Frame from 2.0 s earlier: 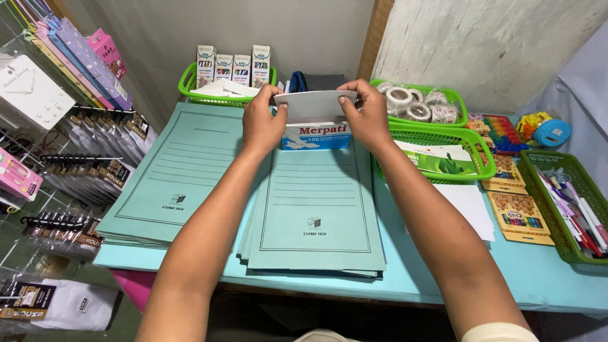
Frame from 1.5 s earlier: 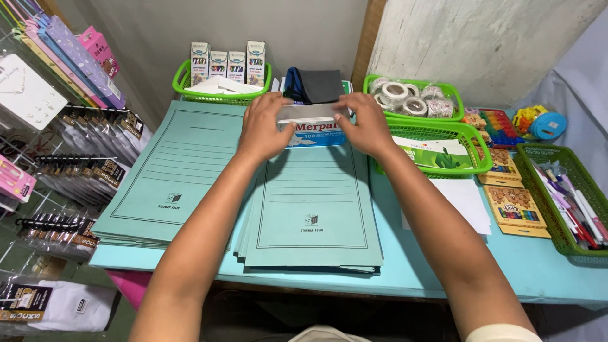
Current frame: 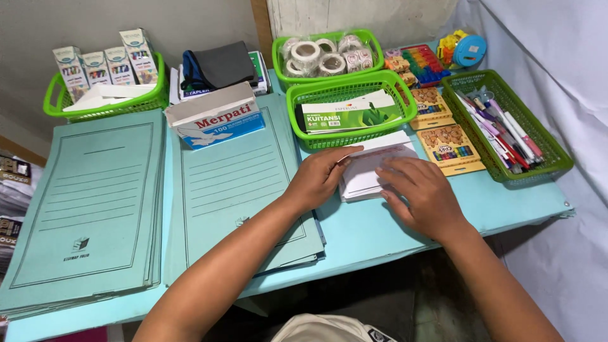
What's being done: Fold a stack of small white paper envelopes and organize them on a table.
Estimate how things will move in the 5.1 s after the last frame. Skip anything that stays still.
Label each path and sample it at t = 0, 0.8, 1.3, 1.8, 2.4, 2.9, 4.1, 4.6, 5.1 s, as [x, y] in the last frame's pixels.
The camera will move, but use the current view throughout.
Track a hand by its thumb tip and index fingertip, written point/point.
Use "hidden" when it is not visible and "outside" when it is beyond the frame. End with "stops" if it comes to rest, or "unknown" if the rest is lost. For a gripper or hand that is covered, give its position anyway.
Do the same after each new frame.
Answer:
bunch of white envelopes: [376, 151] [381, 156] [375, 150] [380, 162] [375, 160] [380, 162] [375, 158] [377, 160] [384, 164]
left hand: [346, 163]/[360, 148] [358, 181]/[368, 157] [337, 161]/[356, 143] [343, 172]/[362, 155] [334, 168]/[358, 148] [341, 177]/[361, 158] [338, 170]/[358, 153] [342, 169]/[359, 155] [338, 185]/[363, 166]
right hand: [384, 191]/[382, 174] [391, 172]/[387, 164] [384, 194]/[383, 177] [391, 181]/[388, 174] [384, 196]/[386, 183] [391, 182]/[387, 175] [390, 197]/[381, 183] [390, 197]/[384, 184] [395, 184]/[400, 175]

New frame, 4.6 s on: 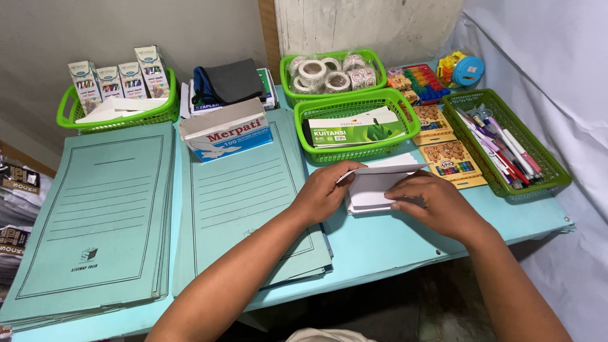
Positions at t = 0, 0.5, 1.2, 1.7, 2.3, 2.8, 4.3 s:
bunch of white envelopes: [382, 173] [390, 177] [293, 163] [253, 151] [237, 155] [243, 162] [219, 114]
left hand: [348, 181]/[365, 168] [344, 197]/[369, 179] [276, 172]/[279, 168] [187, 165]/[162, 131] [207, 162]/[183, 133] [220, 168]/[188, 127] [183, 123]/[186, 112]
right hand: [396, 209]/[389, 197] [400, 196]/[405, 188] [322, 148]/[308, 125] [278, 144]/[279, 132] [272, 152]/[273, 143] [267, 155]/[266, 132] [242, 103]/[245, 97]

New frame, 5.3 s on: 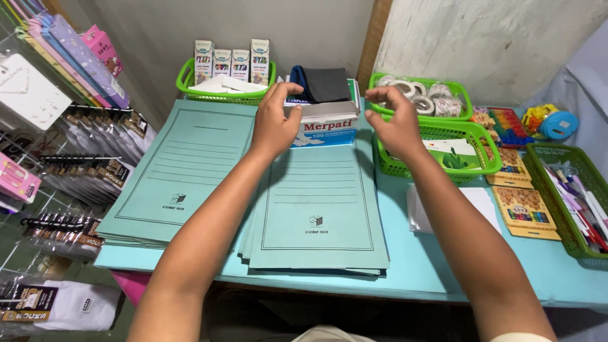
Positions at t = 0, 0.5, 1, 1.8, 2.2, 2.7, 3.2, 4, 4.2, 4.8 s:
bunch of white envelopes: hidden hidden hidden [450, 199] [459, 195] [454, 199] [460, 190] stops
left hand: [298, 107]/[298, 90] [351, 139]/[346, 95] [438, 233]/[451, 193] [419, 185]/[437, 175] [426, 191]/[442, 182] [414, 193]/[437, 182] [416, 189]/[441, 179] [419, 194]/[439, 182] [419, 194]/[440, 181] [434, 213]/[441, 190]
right hand: [366, 112]/[369, 95] [457, 192]/[461, 177] [455, 235]/[456, 207] [455, 234]/[455, 210] [466, 214]/[458, 204] [464, 216]/[475, 206] [461, 231]/[456, 216] [455, 233]/[457, 217] [460, 233]/[455, 219] [463, 209]/[463, 203]

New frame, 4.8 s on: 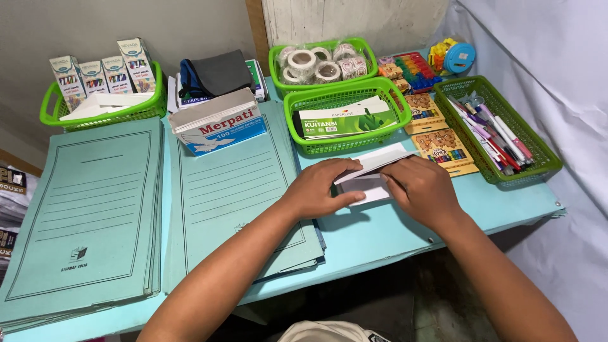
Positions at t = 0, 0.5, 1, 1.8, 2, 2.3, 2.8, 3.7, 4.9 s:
bunch of white envelopes: [376, 165] [379, 172] [380, 169] [382, 178] [381, 190] [320, 181] [242, 164] [233, 163] [201, 99]
left hand: [358, 193]/[360, 167] [337, 183]/[357, 163] [341, 185]/[357, 166] [346, 181]/[363, 167] [355, 188]/[368, 178] [287, 184]/[303, 174] [205, 174]/[193, 151] [218, 177]/[197, 149] [162, 98]/[157, 91]
right hand: [384, 180]/[383, 174] [387, 206]/[391, 197] [387, 200]/[378, 189] [466, 168]/[468, 157] [463, 160]/[429, 160] [348, 167]/[339, 139] [267, 151]/[263, 138] [253, 165]/[252, 143] [225, 81]/[219, 74]

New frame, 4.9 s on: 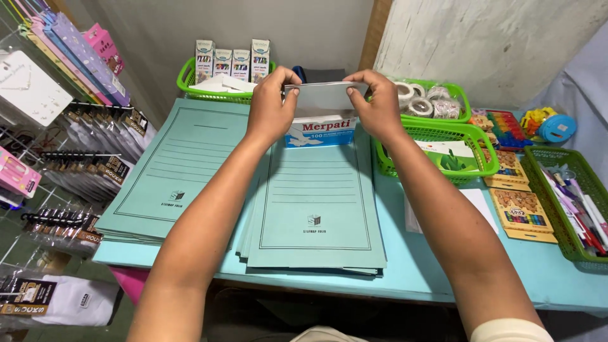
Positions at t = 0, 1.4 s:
bunch of white envelopes: [325, 98] [318, 112]
left hand: [295, 89]/[295, 82] [308, 138]/[308, 109]
right hand: [349, 89]/[348, 82] [331, 133]/[329, 108]

